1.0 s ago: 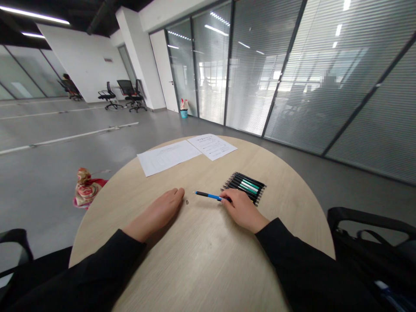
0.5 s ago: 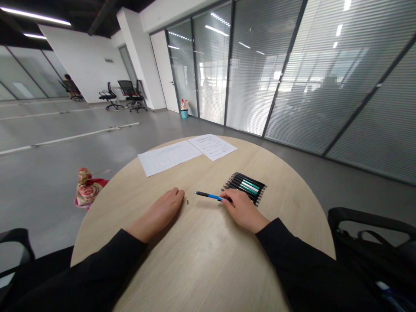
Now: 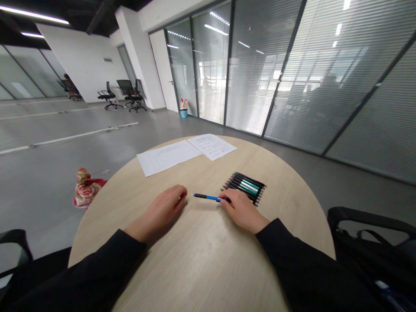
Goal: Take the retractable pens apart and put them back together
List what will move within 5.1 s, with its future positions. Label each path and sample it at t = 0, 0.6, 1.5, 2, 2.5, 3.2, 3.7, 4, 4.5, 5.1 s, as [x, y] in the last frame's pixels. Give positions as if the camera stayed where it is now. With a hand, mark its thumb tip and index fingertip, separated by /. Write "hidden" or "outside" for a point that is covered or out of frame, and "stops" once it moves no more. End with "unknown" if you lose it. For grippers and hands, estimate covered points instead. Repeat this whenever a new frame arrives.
left hand: [184, 199]/[184, 201] [186, 197]/[189, 199] [192, 199]/[194, 198] [186, 194]/[186, 197] [190, 196]/[191, 200] [189, 197]/[185, 204] [191, 200]/[184, 207] [189, 199]/[183, 207] [188, 191]/[183, 205] [192, 194]/[186, 210]

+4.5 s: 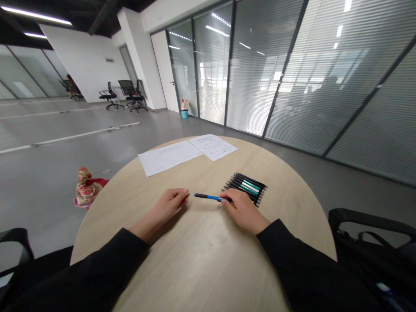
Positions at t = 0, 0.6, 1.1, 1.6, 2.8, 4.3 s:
left hand: [190, 191]/[184, 205] [193, 194]/[187, 210] [194, 195]/[188, 210] [195, 197]/[189, 208] [194, 200]/[194, 203] [196, 201]/[192, 204]

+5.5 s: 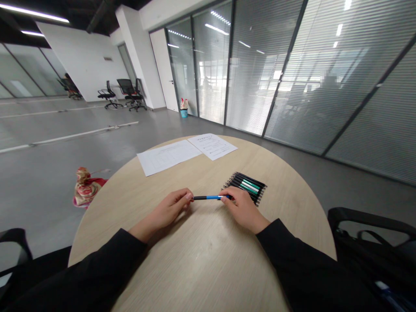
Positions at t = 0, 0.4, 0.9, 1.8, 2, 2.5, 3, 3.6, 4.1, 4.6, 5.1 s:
blue retractable pen with black grip: [209, 198] [209, 198] [209, 198] [202, 200] [198, 205] stops
left hand: [194, 196]/[190, 206] [196, 200]/[189, 208] [195, 198]/[189, 211] [189, 192]/[185, 196] [188, 190]/[185, 195] [197, 201]/[198, 207] [202, 208]/[202, 210] [202, 208]/[200, 213] stops
right hand: [223, 198]/[218, 200] [223, 197]/[219, 200] [223, 198]/[218, 200] [218, 213]/[206, 202] [213, 225]/[198, 222] [203, 238]/[196, 231] [200, 240]/[199, 234] stops

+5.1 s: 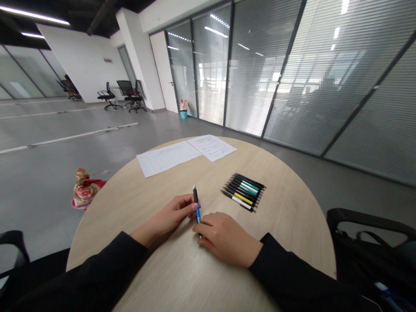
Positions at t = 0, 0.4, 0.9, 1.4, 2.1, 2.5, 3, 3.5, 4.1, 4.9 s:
blue retractable pen with black grip: [198, 209] [198, 209] [198, 210] [197, 210] [198, 210] [199, 209] [206, 207] [216, 214] [235, 204] [236, 204]
small silver pen tip cone: [194, 186] [194, 187] [194, 188] [194, 188] [192, 188] [189, 192] [194, 199] [199, 206] [220, 195] [221, 194]
left hand: [201, 207]/[196, 214] [201, 208]/[197, 214] [201, 208]/[197, 214] [201, 208]/[197, 215] [200, 207]/[196, 214] [196, 200]/[194, 204] [193, 199]/[190, 200] [198, 211]/[196, 211] [197, 210]/[197, 207] [196, 210]/[195, 210]
right hand: [198, 241]/[197, 235] [199, 239]/[199, 237] [199, 240]/[199, 236] [199, 239]/[198, 237] [198, 241]/[200, 235] [204, 230]/[205, 233] [218, 217]/[214, 209] [232, 221]/[232, 224] [248, 213]/[249, 216] [251, 213]/[251, 214]

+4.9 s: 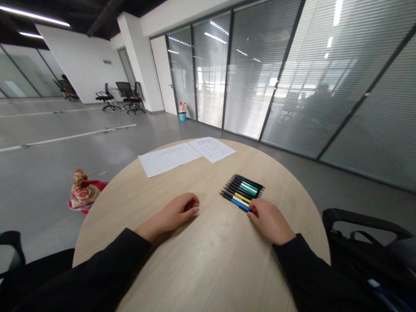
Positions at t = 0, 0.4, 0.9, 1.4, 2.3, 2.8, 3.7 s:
left hand: [199, 209]/[197, 209] [199, 206]/[194, 213] [204, 217]/[202, 214] [202, 235]/[203, 203] unknown
right hand: [251, 212]/[251, 213] [236, 227]/[244, 233] [221, 248]/[218, 230] [212, 265]/[211, 214] unknown

